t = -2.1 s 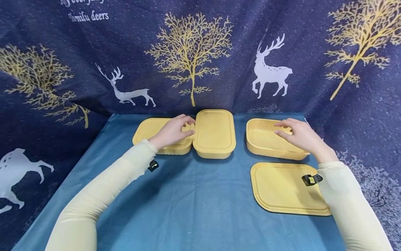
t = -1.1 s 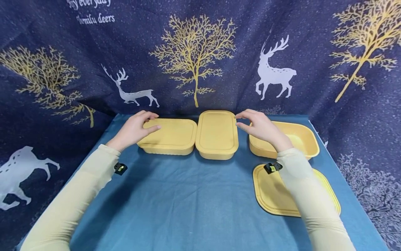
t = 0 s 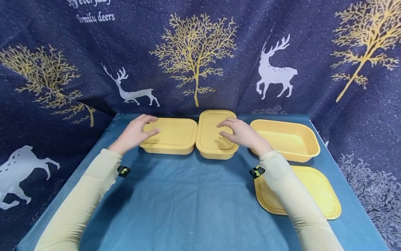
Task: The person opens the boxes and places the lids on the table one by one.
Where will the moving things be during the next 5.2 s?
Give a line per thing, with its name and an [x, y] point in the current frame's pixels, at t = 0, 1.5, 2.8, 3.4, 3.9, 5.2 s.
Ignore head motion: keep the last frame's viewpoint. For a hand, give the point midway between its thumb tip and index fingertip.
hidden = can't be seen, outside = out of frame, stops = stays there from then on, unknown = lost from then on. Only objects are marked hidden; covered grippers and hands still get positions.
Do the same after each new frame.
left hand: [158, 125] [202, 147] [199, 151] [197, 145] [197, 143] [205, 141]
right hand: [217, 130] [217, 150] [215, 152] [218, 154] [220, 154] [230, 152]

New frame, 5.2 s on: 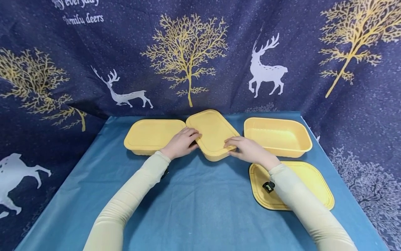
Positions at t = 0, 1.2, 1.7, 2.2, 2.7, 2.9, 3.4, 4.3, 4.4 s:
yellow plastic box with dark marks inside: [214, 144] [214, 146] [209, 146] [207, 146] [202, 145] [201, 145] [198, 144] [205, 143] [206, 143]
yellow plastic lid: [213, 132] [213, 135] [209, 136] [207, 136] [202, 136] [201, 136] [197, 134] [205, 133] [206, 133]
closed yellow box with lid: [155, 137] [152, 138] [146, 138] [144, 139] [140, 139] [139, 139] [135, 140] stops
left hand: [200, 141] [198, 142] [194, 144] [190, 143] [188, 147] [187, 147] [184, 147] [194, 145] [194, 145]

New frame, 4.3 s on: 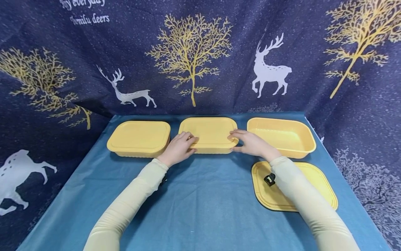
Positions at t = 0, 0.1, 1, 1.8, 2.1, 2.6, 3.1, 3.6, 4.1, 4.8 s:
left hand: [197, 145] [197, 145] [182, 140] [187, 146] stops
right hand: [229, 145] [229, 144] [230, 144] [228, 145] [223, 145] [220, 145] [220, 144] [220, 144] [219, 142] [218, 135]

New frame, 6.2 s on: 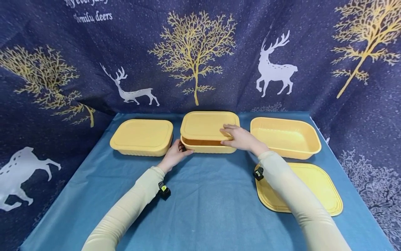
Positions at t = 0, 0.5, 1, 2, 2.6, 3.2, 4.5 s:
left hand: [189, 145] [189, 146] [187, 144] [188, 127] [195, 130] [196, 133] [192, 128]
right hand: [221, 136] [220, 134] [220, 134] [223, 131] [225, 133] [225, 133] [227, 129]

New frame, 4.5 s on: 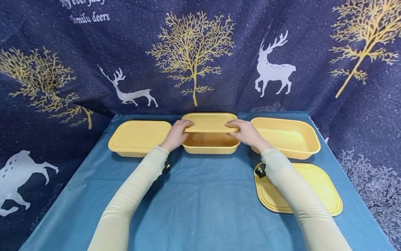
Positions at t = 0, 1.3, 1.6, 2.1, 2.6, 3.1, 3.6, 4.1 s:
yellow plastic lid: [210, 123] [210, 120] [210, 119] [209, 115] [208, 111] [209, 109] [209, 115] [209, 127]
left hand: [191, 129] [189, 122] [190, 120] [190, 115] [188, 107] [185, 100] [183, 102] [182, 112]
right hand: [226, 129] [230, 121] [229, 119] [229, 116] [231, 108] [234, 101] [237, 102] [239, 113]

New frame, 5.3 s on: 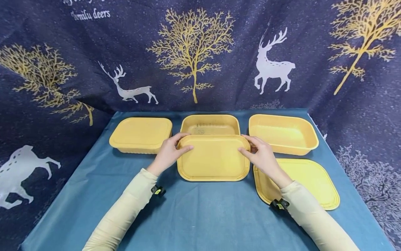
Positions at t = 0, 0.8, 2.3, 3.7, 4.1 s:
yellow plastic lid: [213, 158] [215, 167] [215, 182] stops
left hand: [191, 140] [193, 149] [195, 164] [195, 149] [186, 139]
right hand: [240, 142] [240, 151] [239, 168] [242, 153] [240, 143]

